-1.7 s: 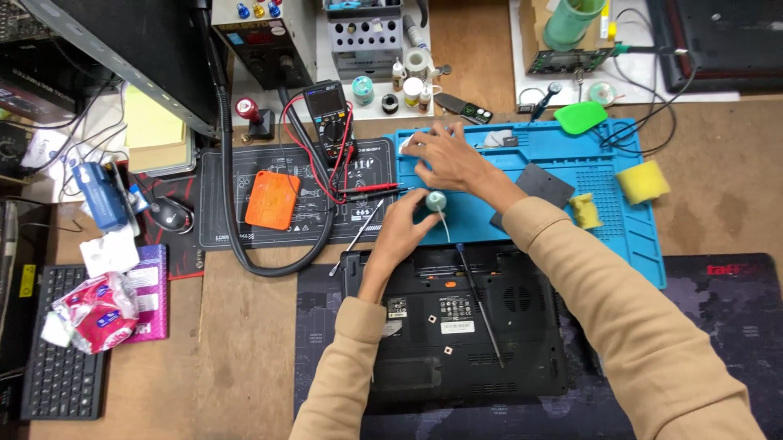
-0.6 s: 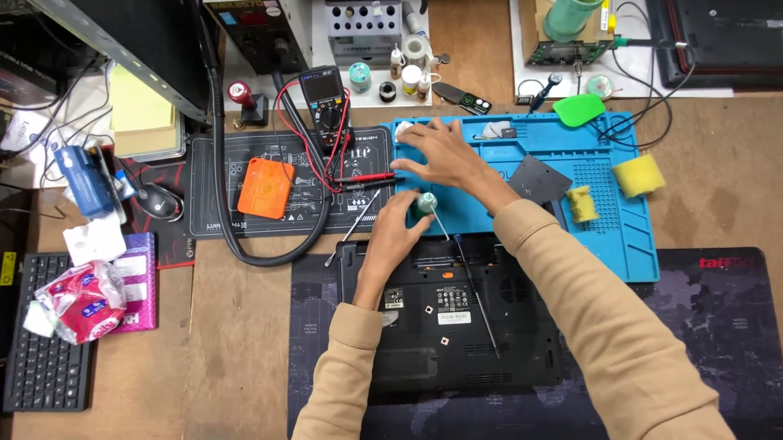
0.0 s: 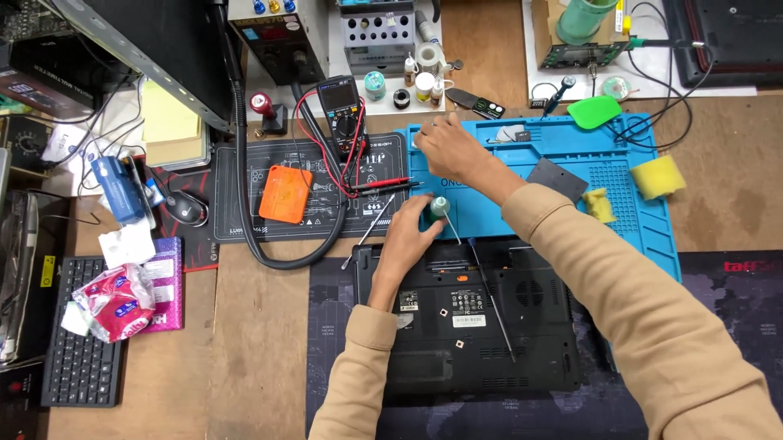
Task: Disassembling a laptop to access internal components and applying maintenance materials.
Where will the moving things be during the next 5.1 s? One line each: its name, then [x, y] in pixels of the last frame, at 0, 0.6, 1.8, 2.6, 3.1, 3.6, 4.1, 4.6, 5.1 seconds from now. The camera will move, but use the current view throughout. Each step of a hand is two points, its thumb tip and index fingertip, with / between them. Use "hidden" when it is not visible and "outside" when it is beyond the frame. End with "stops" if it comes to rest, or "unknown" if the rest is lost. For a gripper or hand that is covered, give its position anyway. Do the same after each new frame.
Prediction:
crumpled white tissue: [417, 137] [430, 136] [439, 90] [453, 129] [428, 162] [419, 156] [506, 126] hidden hidden
right hand: [424, 147]/[422, 143] [430, 139]/[425, 132] [444, 105]/[433, 105] [466, 136]/[460, 139] [431, 163]/[434, 166] [432, 169]/[421, 160] [508, 131]/[506, 125] [516, 181]/[498, 160] [506, 176]/[491, 152]

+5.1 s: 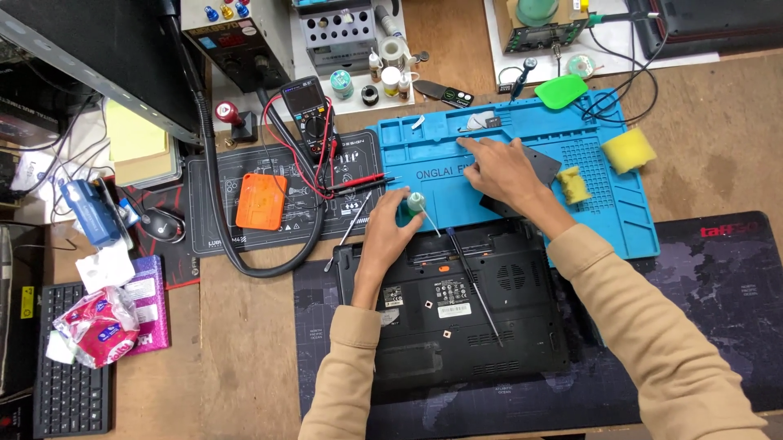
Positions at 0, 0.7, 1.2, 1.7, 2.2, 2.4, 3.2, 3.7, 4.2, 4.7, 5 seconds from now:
crumpled white tissue: hidden hidden [462, 140] [484, 133] hidden hidden hidden hidden hidden [480, 163] [480, 163]
right hand: [478, 166]/[461, 143] [477, 161]/[459, 140] [464, 148]/[459, 124] [494, 146]/[483, 130] [468, 171]/[461, 145] [466, 162]/[463, 144] [477, 156]/[475, 156] [468, 143]/[469, 143] [463, 140]/[467, 142] [472, 136]/[471, 136] [466, 148]/[464, 149]

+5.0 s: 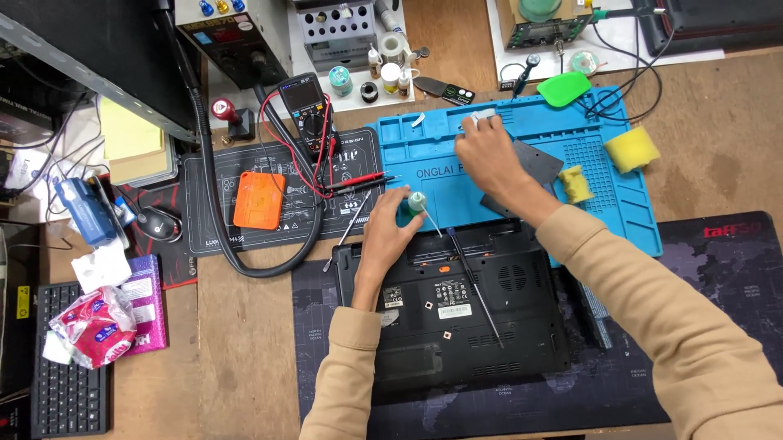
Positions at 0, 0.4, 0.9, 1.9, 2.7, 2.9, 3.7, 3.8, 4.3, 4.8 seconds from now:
right hand: [467, 145]/[465, 146] [461, 159]/[462, 161] [476, 150]/[463, 138] [467, 137]/[468, 139] [453, 140]/[458, 140] [463, 138]/[463, 139] [457, 124]/[460, 125] [461, 115]/[465, 114] [470, 113]/[465, 108] [477, 125]/[469, 123]

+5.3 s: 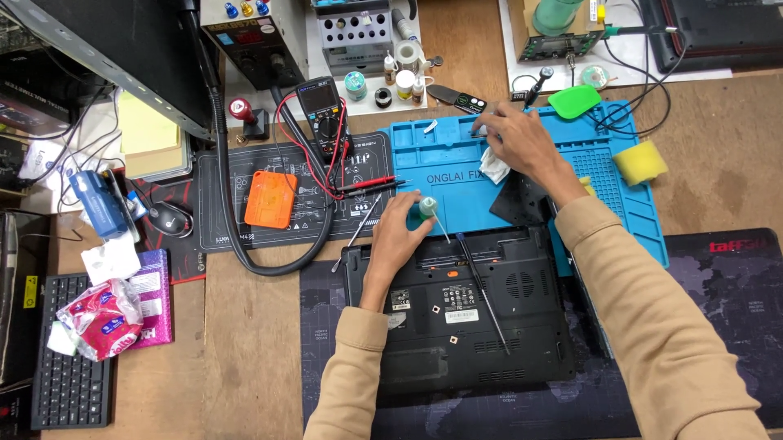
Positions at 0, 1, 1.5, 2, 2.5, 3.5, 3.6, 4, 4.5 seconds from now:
right hand: [486, 132]/[477, 127] [487, 131]/[466, 126] [476, 136]/[468, 133] [461, 147]/[466, 148] [478, 125]/[481, 122] [447, 154]/[450, 154] [446, 154]/[450, 155] [446, 151]/[451, 151] [476, 121]/[485, 121]

